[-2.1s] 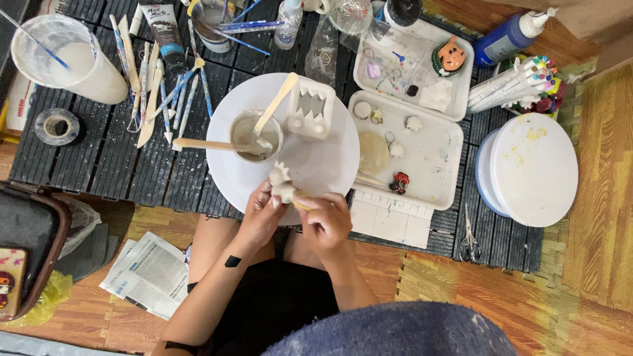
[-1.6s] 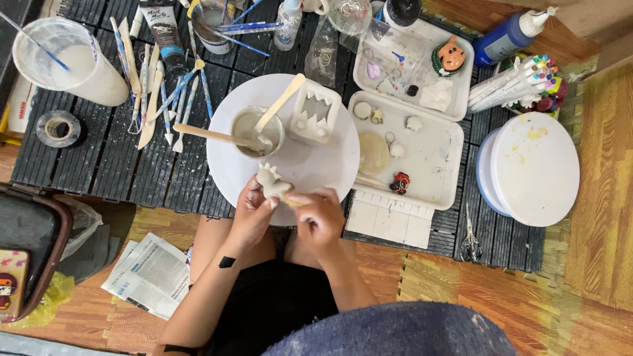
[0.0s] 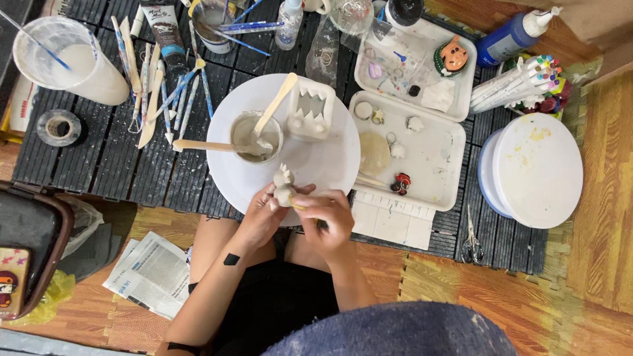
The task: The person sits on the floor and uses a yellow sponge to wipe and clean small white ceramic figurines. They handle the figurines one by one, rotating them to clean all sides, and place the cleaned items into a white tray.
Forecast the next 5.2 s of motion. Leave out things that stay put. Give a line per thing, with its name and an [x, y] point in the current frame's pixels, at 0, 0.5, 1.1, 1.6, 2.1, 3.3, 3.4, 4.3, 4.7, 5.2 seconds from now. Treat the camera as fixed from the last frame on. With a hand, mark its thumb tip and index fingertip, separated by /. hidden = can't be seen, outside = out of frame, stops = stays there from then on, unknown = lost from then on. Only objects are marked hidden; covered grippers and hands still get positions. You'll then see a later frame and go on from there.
small spiky white clay figurine: [285, 187] [281, 191] [289, 190] [292, 192] [287, 192] [288, 190] [289, 189] [295, 187] [297, 189] [301, 189]
yellow sponge: [301, 207] [302, 212] [322, 223] [315, 212] [316, 210] [315, 211] [312, 211] [314, 208] [325, 210] [328, 204]
left hand: [271, 202]/[295, 187] [275, 209]/[293, 186] [299, 209]/[287, 192] [294, 209]/[286, 194] [291, 208]/[277, 196] [287, 203]/[282, 186] [288, 204]/[284, 184] [293, 201]/[281, 180] [292, 206]/[284, 184] [291, 201]/[293, 192]
right hand: [297, 204]/[308, 212] [302, 206]/[312, 209] [323, 214]/[335, 216] [317, 203]/[327, 205] [311, 201]/[321, 206] [306, 205]/[324, 202] [303, 208]/[319, 205] [307, 205]/[321, 209] [311, 204]/[323, 202] [315, 196]/[324, 194]

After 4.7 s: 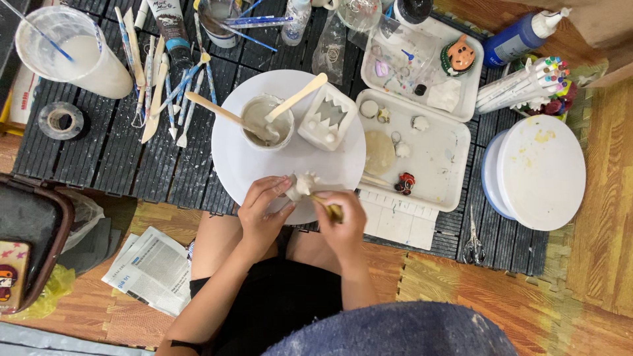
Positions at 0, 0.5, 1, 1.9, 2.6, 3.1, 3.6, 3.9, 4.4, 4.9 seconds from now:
small spiky white clay figurine: [301, 186] [306, 186] [308, 190] [317, 196] [318, 197] [319, 198] [319, 198] [320, 198] [314, 199] [301, 191]
yellow sponge: [329, 208] [333, 202] [336, 198] [334, 199] [342, 200] [350, 205] [349, 211] [354, 210] [368, 207] [328, 220]
left hand: [296, 202]/[288, 181] [295, 198]/[297, 188] [298, 203]/[301, 194] [302, 211]/[308, 199] [303, 213]/[312, 197] [300, 216]/[312, 197] [303, 213]/[312, 196] [303, 213]/[311, 197] [304, 210]/[299, 193] [303, 205]/[291, 183]
right hand: [315, 201]/[327, 199] [320, 193]/[330, 192] [329, 194]/[336, 192] [333, 198]/[339, 206] [333, 197]/[339, 193] [334, 200]/[341, 194] [333, 201]/[344, 203] [334, 205]/[345, 210] [382, 191]/[391, 187] [330, 206]/[336, 193]

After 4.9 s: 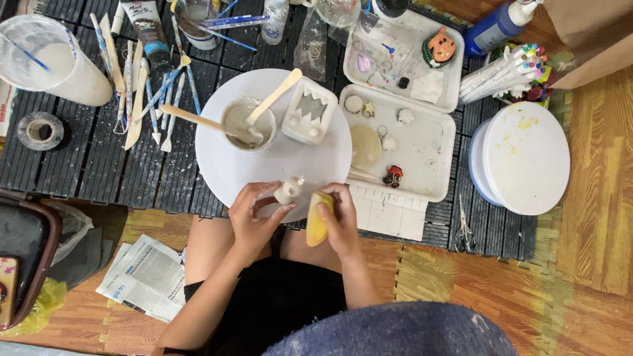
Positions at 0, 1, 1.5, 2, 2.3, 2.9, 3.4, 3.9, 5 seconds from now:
yellow sponge: [318, 218] [297, 207] [308, 198] [330, 205] [327, 210] [331, 208] [324, 209] [331, 211] [310, 198]
left hand: [292, 204]/[279, 183] [289, 205]/[272, 196] [287, 205]/[272, 196] [289, 209]/[279, 197] stops
right hand: [320, 203]/[325, 190] [298, 209]/[302, 212] [310, 199]/[312, 202] [318, 195]/[321, 195] [315, 199]/[316, 200] [319, 199]/[322, 199] [313, 201]/[313, 202] [320, 208]/[316, 207] [306, 205]/[303, 210]

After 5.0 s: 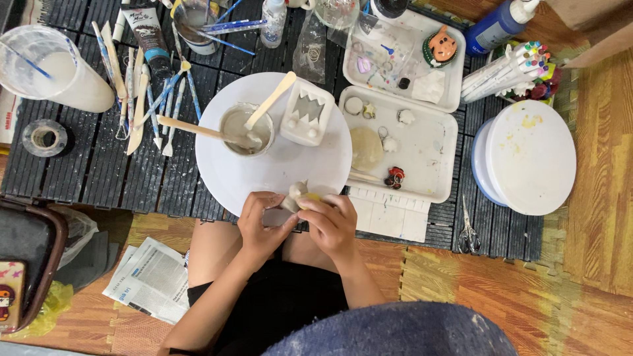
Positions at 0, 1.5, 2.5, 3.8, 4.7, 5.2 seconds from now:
small spiky white clay figurine: [295, 196] [292, 193] [296, 192] [295, 190] [285, 188] [283, 188]
yellow sponge: [311, 199] [325, 206] [307, 200] [308, 195] [339, 194] [341, 191]
left hand: [297, 211]/[280, 198] [297, 207]/[276, 197] [293, 208]/[279, 192] [293, 209]/[286, 186] [285, 202]/[278, 183] [278, 203]/[277, 180]
right hand: [307, 206]/[304, 211] [315, 201]/[321, 193] [317, 203]/[306, 198] [309, 204]/[311, 212] [334, 192]/[343, 193] [338, 187]/[349, 174]

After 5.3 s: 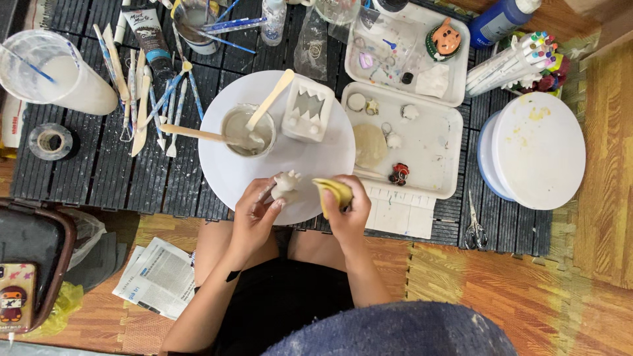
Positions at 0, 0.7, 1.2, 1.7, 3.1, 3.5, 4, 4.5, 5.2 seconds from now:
small spiky white clay figurine: [285, 185] [283, 186] [288, 191] [298, 199] [292, 193] [286, 187] [284, 195] [280, 188] [277, 184]
yellow sponge: [334, 194] [315, 199] [331, 203] [318, 202] [339, 203] [335, 208] [321, 231] [327, 212] [298, 214]
left hand: [282, 201]/[280, 178] [285, 200]/[278, 177] [279, 204]/[280, 186] [302, 213]/[299, 186] [295, 209]/[290, 181] [287, 205]/[280, 177] [266, 198]/[282, 185] [274, 198]/[275, 181] [276, 200]/[268, 173]
right hand: [327, 188]/[336, 179] [307, 193]/[309, 189] [319, 196]/[324, 190] [318, 203]/[318, 197] [327, 199]/[333, 194] [324, 208]/[334, 198] [310, 223]/[324, 217] [319, 208]/[325, 199] [298, 209]/[293, 204]

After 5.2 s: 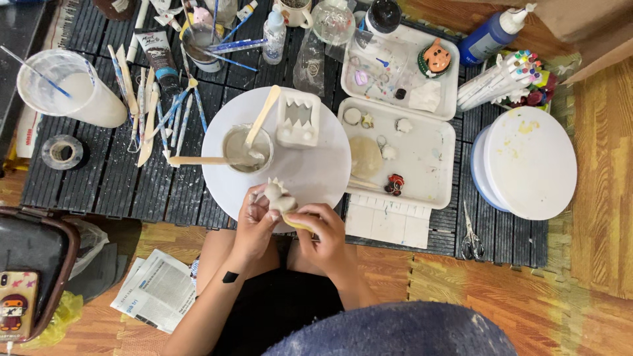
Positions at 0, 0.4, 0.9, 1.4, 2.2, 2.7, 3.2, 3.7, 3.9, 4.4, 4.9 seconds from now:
small spiky white clay figurine: [279, 197] [278, 196] [273, 191] [272, 194] [267, 202] [267, 201] [275, 206] [280, 203] [277, 203] [255, 203] [277, 207]
yellow sponge: [300, 223] [327, 212] [299, 217] [303, 209] [296, 216] [286, 219] [299, 216] [301, 224] [305, 228] [314, 212] [302, 208]
left hand: [278, 212]/[271, 186] [279, 211]/[268, 186] [275, 206]/[264, 176] [272, 209]/[262, 181] [276, 211]/[264, 187] [275, 213]/[260, 186] [286, 219]/[273, 192] [287, 214]/[277, 192] [277, 212]/[271, 190] [235, 207]/[260, 185] [265, 212]/[278, 192]
right hand: [299, 220]/[294, 213] [312, 211]/[308, 206] [294, 213]/[297, 207] [299, 203]/[302, 193] [287, 212]/[286, 207] [287, 216]/[281, 211] [296, 215]/[294, 206] [300, 221]/[291, 215] [298, 219]/[296, 216] [320, 199]/[321, 188] [297, 207]/[303, 203]

